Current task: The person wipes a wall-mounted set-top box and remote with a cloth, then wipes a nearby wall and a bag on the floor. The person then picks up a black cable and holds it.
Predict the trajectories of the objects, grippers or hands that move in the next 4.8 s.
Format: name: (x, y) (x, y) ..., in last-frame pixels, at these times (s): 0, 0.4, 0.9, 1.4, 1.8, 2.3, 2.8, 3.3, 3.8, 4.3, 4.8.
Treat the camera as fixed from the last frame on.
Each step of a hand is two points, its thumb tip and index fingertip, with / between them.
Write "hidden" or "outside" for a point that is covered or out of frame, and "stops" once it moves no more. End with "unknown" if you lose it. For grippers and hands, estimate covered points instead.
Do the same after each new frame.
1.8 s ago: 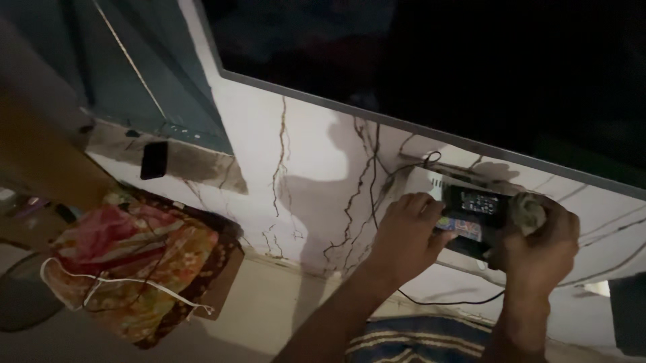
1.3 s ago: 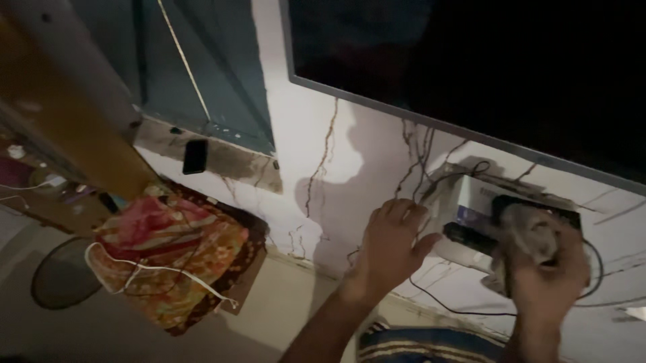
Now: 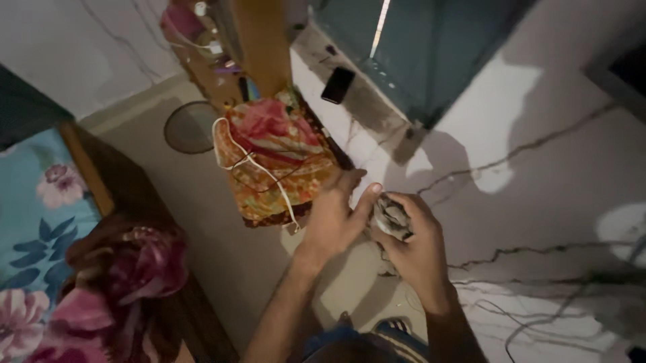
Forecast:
crumpled beige cloth: (391, 219) (286, 170) (233, 138) (250, 119) (249, 121) (250, 115) (253, 109) (254, 111) (254, 112) (251, 106) (249, 93)
left hand: (376, 189)/(363, 174) (288, 147)/(287, 138) (220, 115)/(223, 118) (237, 102)/(233, 104) (239, 107)/(230, 113) (241, 103)/(234, 111) (245, 96)/(238, 104) (246, 98)/(241, 107) (247, 101)/(240, 107) (240, 90)/(233, 96) (237, 83)/(229, 91)
right hand: (377, 226)/(387, 195) (277, 177)/(288, 137) (249, 149)/(265, 134) (318, 96)/(329, 96) (323, 86)/(334, 80) (327, 92)/(342, 88) (323, 87)/(344, 80) (331, 88)/(346, 88) (326, 81)/(349, 72) (257, 109)/(261, 97) (252, 90)/(256, 85)

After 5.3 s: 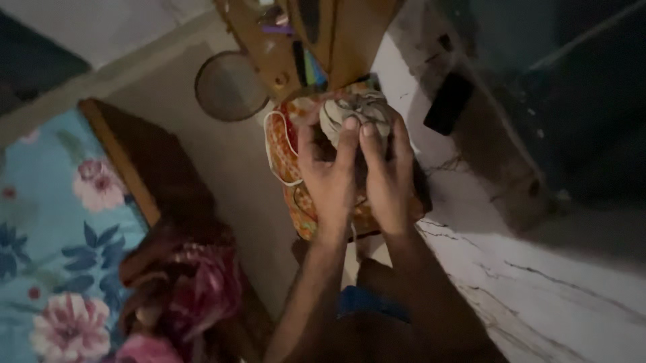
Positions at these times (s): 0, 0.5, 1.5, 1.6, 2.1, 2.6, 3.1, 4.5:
crumpled beige cloth: (355, 119) (322, 134) (481, 212) (503, 226) (632, 318) outside outside outside
left hand: (348, 123)/(333, 105) (312, 136)/(296, 113) (471, 221)/(455, 178) (498, 243)/(480, 195) (637, 334)/(618, 276) outside outside outside
right hand: (366, 128)/(368, 105) (338, 145)/(341, 124) (502, 245)/(510, 194) (522, 257)/(530, 208) outside outside outside outside

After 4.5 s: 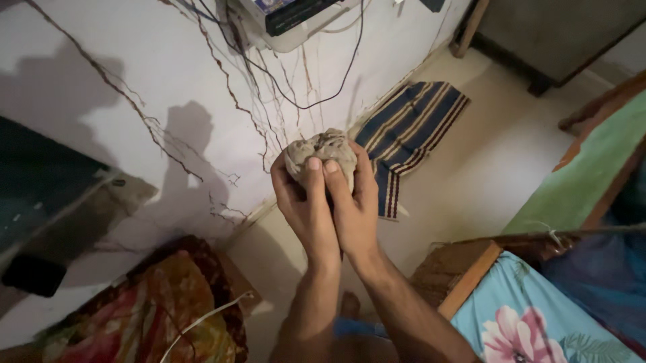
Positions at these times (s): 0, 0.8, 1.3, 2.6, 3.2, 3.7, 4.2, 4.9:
crumpled beige cloth: (321, 156) (98, 201) (54, 292) outside outside hidden hidden hidden
left hand: (313, 162)/(300, 148) (84, 211)/(77, 207) (49, 304)/(31, 318) outside outside unknown
right hand: (332, 165)/(333, 140) (111, 195)/(105, 178) (58, 280)/(41, 277) outside outside unknown

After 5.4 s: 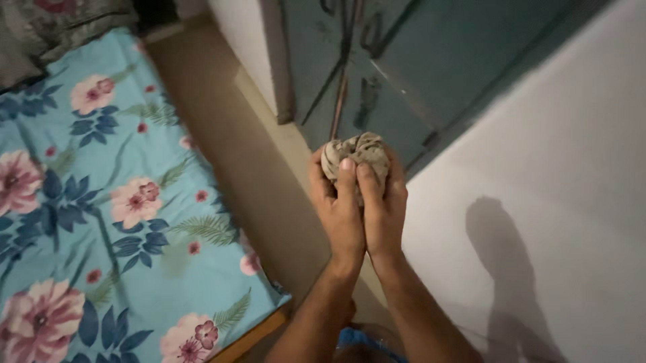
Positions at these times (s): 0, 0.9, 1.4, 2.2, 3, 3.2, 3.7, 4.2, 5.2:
crumpled beige cloth: (355, 159) outside outside outside outside outside outside outside outside
left hand: (343, 163)/(339, 147) outside outside outside outside outside outside outside outside
right hand: (366, 167)/(365, 145) outside outside outside outside outside outside outside outside

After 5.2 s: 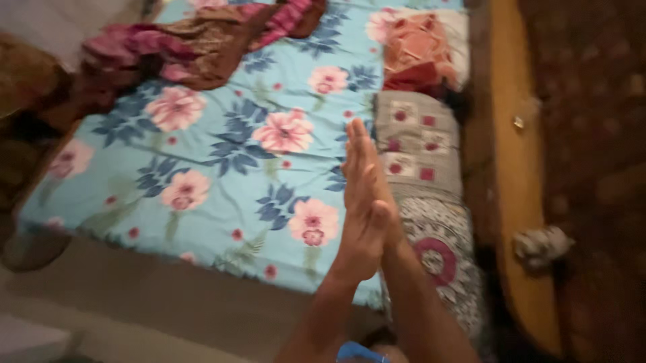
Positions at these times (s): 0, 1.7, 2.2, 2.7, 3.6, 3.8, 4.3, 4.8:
left hand: (376, 204)/(358, 146) outside outside outside outside outside outside outside
right hand: (369, 177)/(353, 134) outside outside outside outside outside outside outside

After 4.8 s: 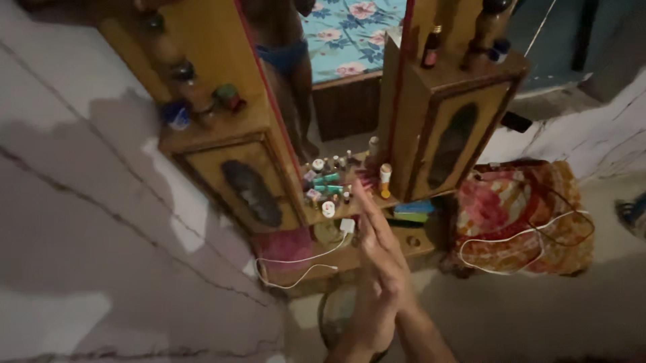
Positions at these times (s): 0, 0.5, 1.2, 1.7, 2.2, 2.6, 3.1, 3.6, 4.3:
left hand: (388, 279)/(366, 223) (420, 133)/(414, 104) outside outside outside outside outside outside (597, 179)/(573, 190)
right hand: (366, 241)/(359, 189) (427, 154)/(428, 127) outside outside outside outside outside outside (591, 204)/(588, 206)

